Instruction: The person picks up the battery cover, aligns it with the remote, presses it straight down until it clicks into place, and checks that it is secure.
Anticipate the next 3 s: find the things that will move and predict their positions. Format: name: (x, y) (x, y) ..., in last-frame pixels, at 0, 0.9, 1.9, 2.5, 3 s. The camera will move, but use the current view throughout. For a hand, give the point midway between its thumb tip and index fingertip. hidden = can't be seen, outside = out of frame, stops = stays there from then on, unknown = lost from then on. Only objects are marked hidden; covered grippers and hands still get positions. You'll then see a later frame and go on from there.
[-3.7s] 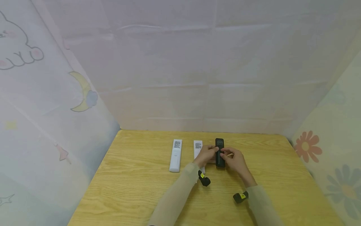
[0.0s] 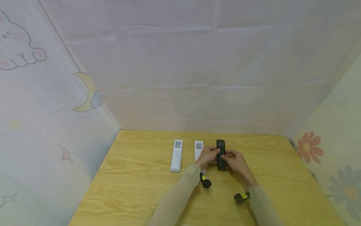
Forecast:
left hand: (224, 150) (225, 154) (224, 158) stops

